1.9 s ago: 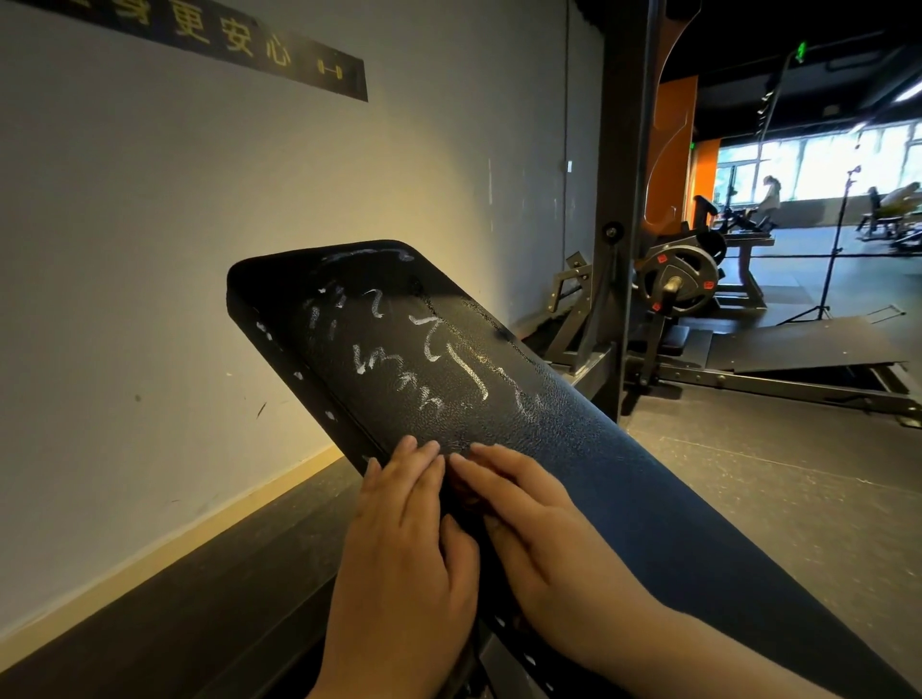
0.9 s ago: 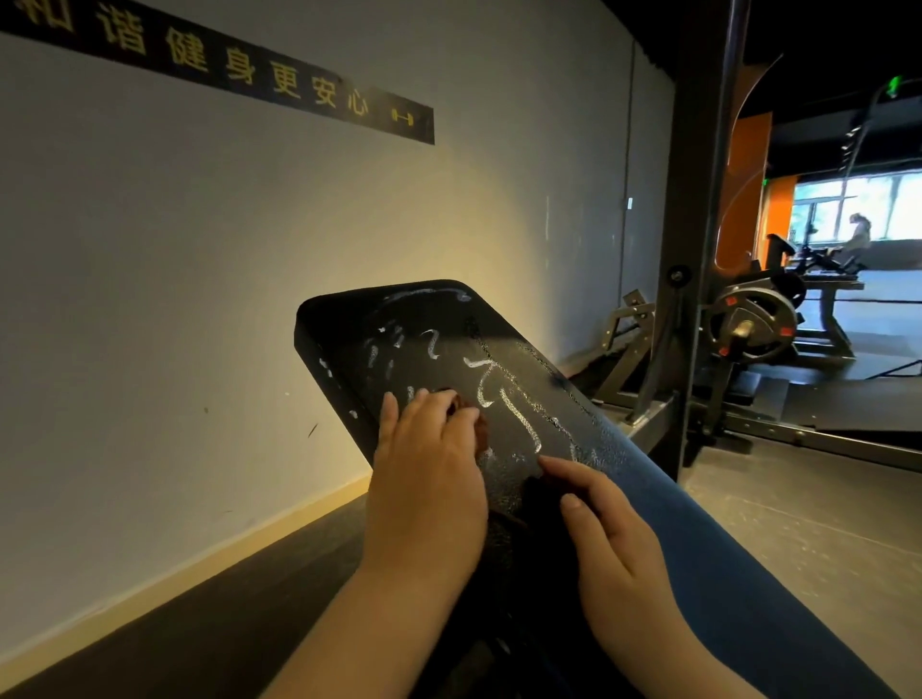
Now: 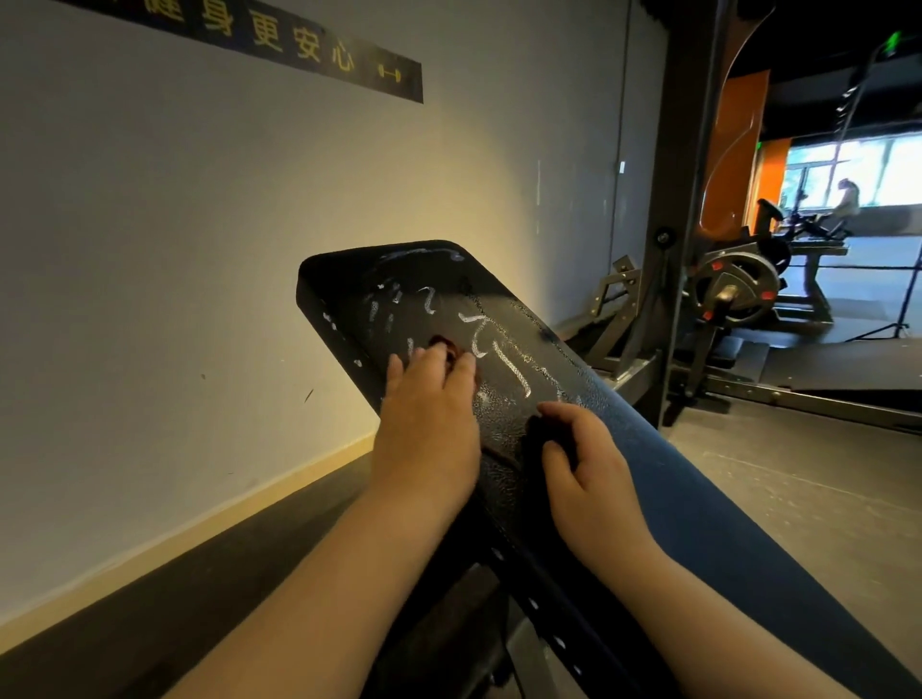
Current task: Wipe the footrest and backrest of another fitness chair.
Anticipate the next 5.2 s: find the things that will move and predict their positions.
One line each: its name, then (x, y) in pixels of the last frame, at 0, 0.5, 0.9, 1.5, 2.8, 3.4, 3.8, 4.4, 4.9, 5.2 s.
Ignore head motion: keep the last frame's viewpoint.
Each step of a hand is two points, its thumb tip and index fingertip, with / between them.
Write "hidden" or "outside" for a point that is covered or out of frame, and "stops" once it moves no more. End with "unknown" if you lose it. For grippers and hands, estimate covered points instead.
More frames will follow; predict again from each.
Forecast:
dark red cleaning cloth: (442, 357) (478, 398) (454, 376) (533, 403) (570, 384) (554, 409) (556, 400) (600, 373) (575, 391) (587, 393)
left hand: (463, 396)/(464, 330) (501, 432)/(506, 367) (486, 413)/(473, 336) (534, 455)/(544, 430) (532, 440)/(523, 386) (540, 434)/(539, 429) (538, 370)/(526, 380) (557, 419)/(542, 403) (540, 449)/(530, 410) (528, 450)/(530, 404)
right hand: (549, 446)/(539, 405) (556, 464)/(534, 423) (559, 474)/(536, 431) (547, 525)/(563, 482) (583, 398)/(572, 353) (548, 443)/(524, 398) (543, 420)/(539, 379) (605, 397)/(601, 347) (585, 421)/(569, 373) (599, 405)/(587, 364)

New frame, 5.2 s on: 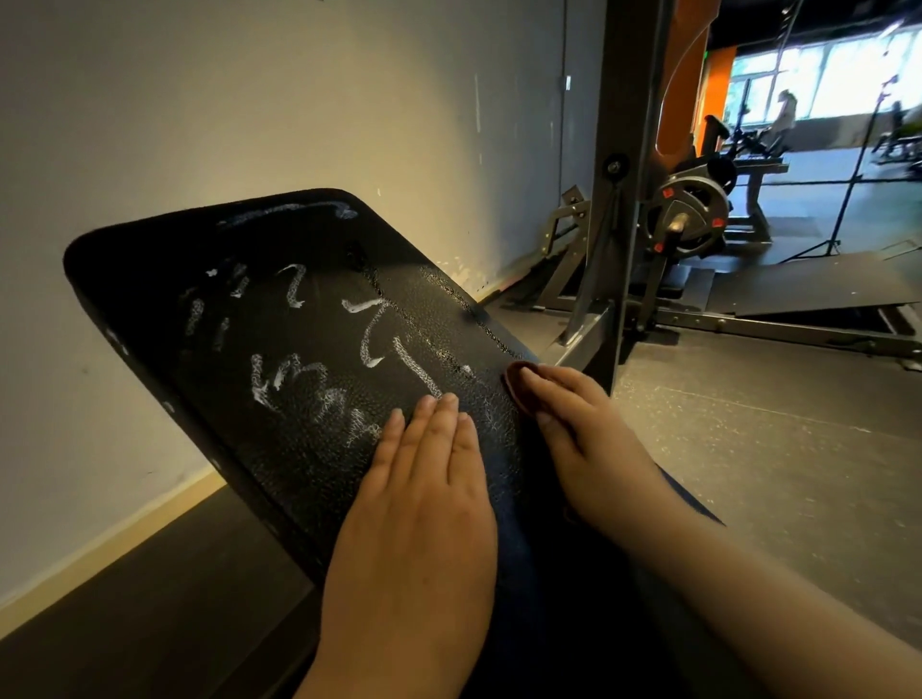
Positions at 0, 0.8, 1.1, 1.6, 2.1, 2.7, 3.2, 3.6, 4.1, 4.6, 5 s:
dark red cleaning cloth: (524, 395) (517, 369) (491, 373) (519, 348) (500, 376) (490, 435) (515, 381) (494, 372) (456, 413) (449, 438) (459, 435)
left hand: (447, 490)/(446, 425) (458, 495)/(445, 428) (451, 486)/(456, 424) (450, 482)/(459, 431) (447, 474)/(448, 425) (449, 477)/(442, 425) (454, 471)/(445, 433) (417, 455)/(413, 408) (424, 457)/(421, 415) (415, 415)/(419, 401) (411, 426)/(413, 397)
right hand: (539, 410)/(522, 355) (531, 386)/(513, 330) (513, 401)/(484, 343) (529, 363)/(524, 318) (504, 393)/(490, 334) (506, 444)/(460, 377) (530, 385)/(504, 331) (512, 387)/(483, 336) (461, 427)/(430, 372) (449, 439)/(413, 389) (460, 423)/(422, 378)

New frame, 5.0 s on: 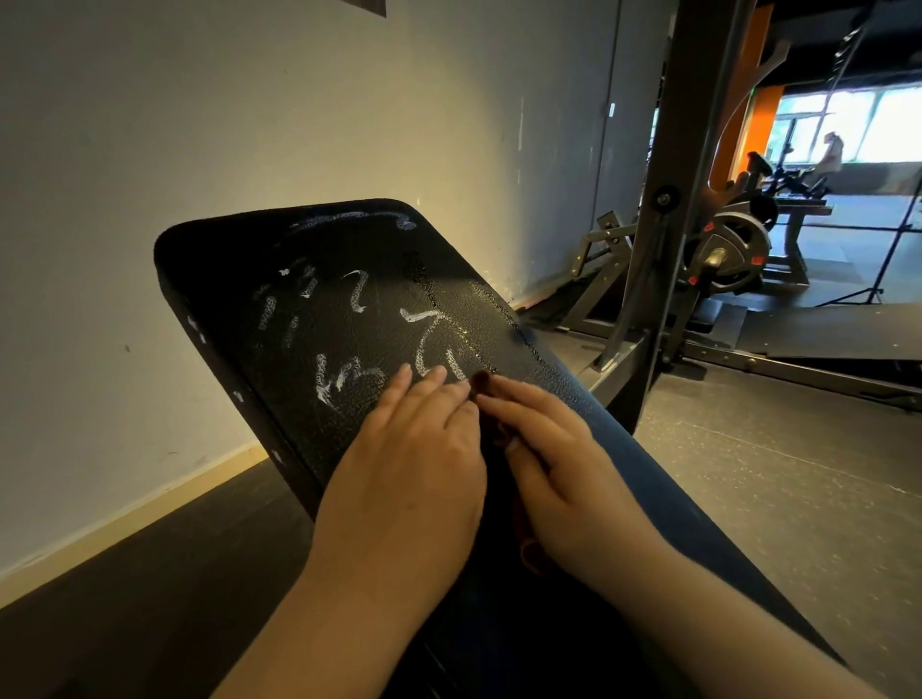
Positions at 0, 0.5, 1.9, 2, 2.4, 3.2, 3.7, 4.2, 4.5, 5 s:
dark red cleaning cloth: (506, 454) (518, 425) (505, 477) (513, 441) (503, 411) (478, 387) (495, 389) (540, 448) (507, 398) (497, 353)
left hand: (460, 440)/(462, 411) (445, 462)/(450, 428) (467, 441)/(458, 405) (478, 448)/(466, 406) (493, 420)/(493, 357) (456, 402)/(475, 354) (477, 411)/(500, 369) (525, 475)/(568, 415) (521, 434)/(516, 358) (478, 451)/(493, 372)
right hand: (508, 442)/(474, 394) (526, 421)/(501, 370) (503, 450)/(467, 395) (511, 417)/(499, 366) (569, 416)/(552, 363) (561, 424)/(542, 375) (566, 423)/(540, 378) (566, 421)/(547, 379) (537, 432)/(512, 382) (501, 353)/(500, 329)

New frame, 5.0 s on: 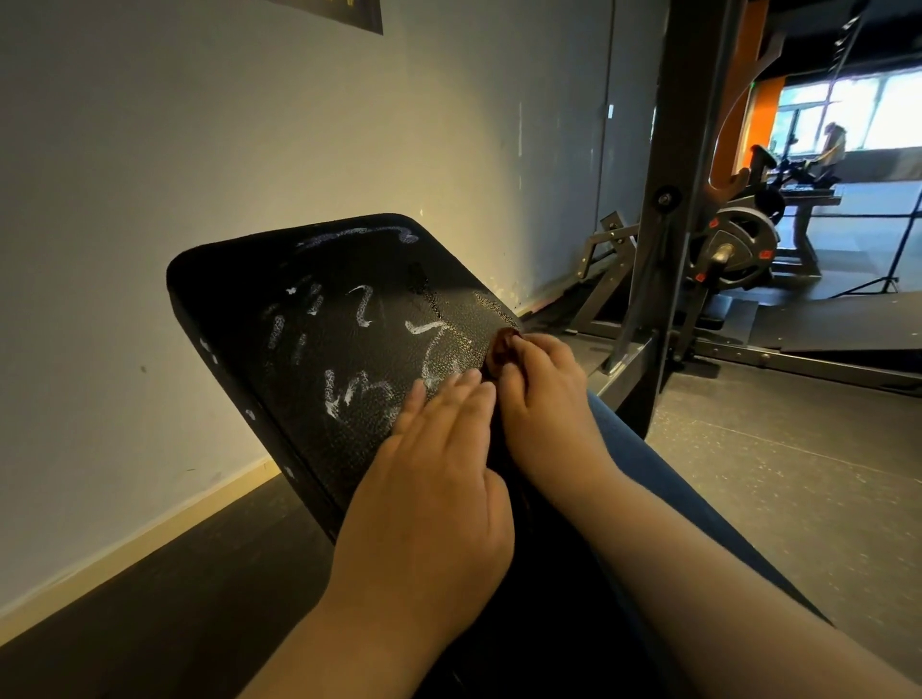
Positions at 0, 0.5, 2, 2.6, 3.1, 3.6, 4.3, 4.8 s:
dark red cleaning cloth: (503, 360) (466, 462) (490, 450) (465, 562) (480, 512) (470, 442) (541, 375) (519, 364)
left hand: (486, 459)/(498, 380) (418, 451)/(436, 375) (416, 453)/(428, 379) (399, 453)/(416, 364) (391, 452)/(407, 359) (402, 449)/(421, 372) (440, 441)/(460, 380) (446, 432)/(460, 383)
right hand: (506, 360)/(504, 336) (466, 432)/(449, 374) (482, 405)/(449, 371) (453, 506)/(415, 472) (450, 467)/(412, 439) (465, 404)/(450, 357) (550, 353)/(536, 325) (517, 341)/(495, 307)

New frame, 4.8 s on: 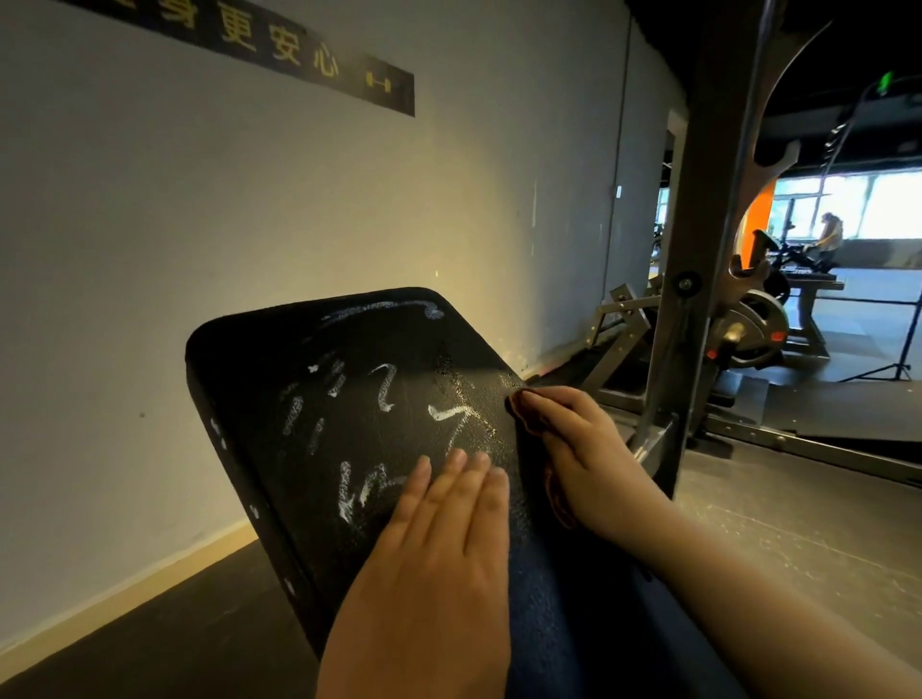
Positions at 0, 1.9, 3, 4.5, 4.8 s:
dark red cleaning cloth: (545, 454) (404, 470) (364, 467) (429, 488) (404, 464)
left hand: (470, 542)/(485, 479) (385, 460)/(395, 384) (358, 454)/(359, 421) (409, 560)/(438, 468) (418, 491)/(390, 392)
right hand: (543, 428)/(520, 389) (468, 476)/(450, 414) (464, 472)/(443, 411) (469, 499)/(443, 449) (462, 493)/(429, 450)

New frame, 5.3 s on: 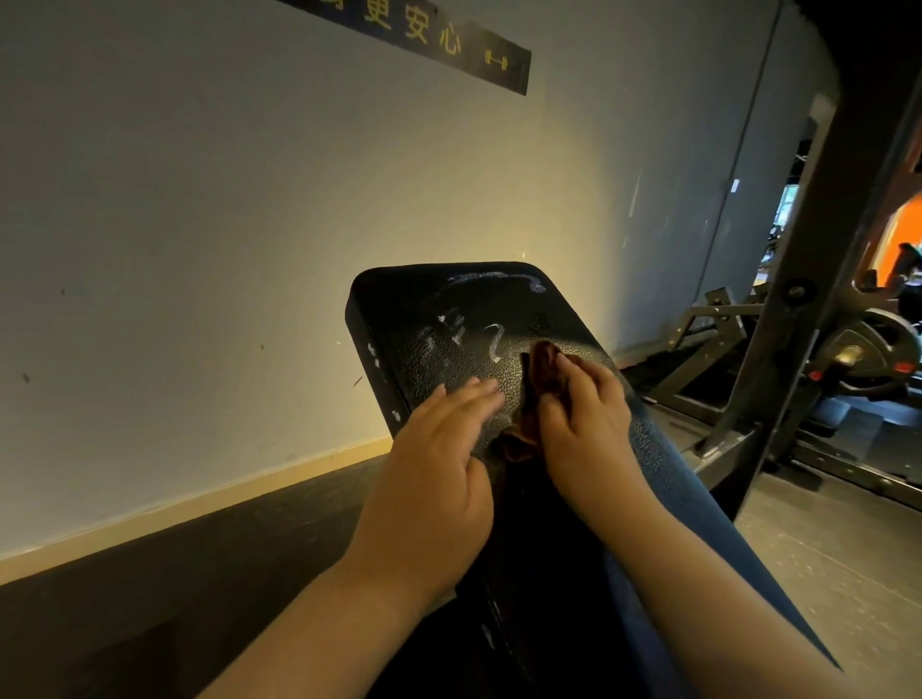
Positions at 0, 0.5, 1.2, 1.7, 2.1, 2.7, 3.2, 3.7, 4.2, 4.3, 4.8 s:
dark red cleaning cloth: (536, 396) (518, 440) (542, 451) (526, 418) (524, 439) (549, 443) (536, 477) (548, 464) (538, 451) (505, 441) (518, 484)
left hand: (471, 451)/(508, 382) (474, 447)/(498, 381) (478, 442)/(496, 380) (478, 444)/(497, 386) (477, 446)/(498, 388) (475, 451)/(497, 392) (487, 452)/(507, 409) (484, 452)/(504, 410) (486, 451)/(503, 407) (482, 449)/(500, 402) (465, 432)/(481, 383)
right hand: (545, 395)/(551, 353) (537, 444)/(508, 381) (529, 454)/(529, 400) (529, 448)/(496, 432) (534, 487)/(484, 456) (547, 467)/(523, 418) (523, 532)/(491, 469) (549, 488)/(527, 439) (546, 441)/(527, 397) (511, 462)/(487, 410) (530, 499)/(490, 456)

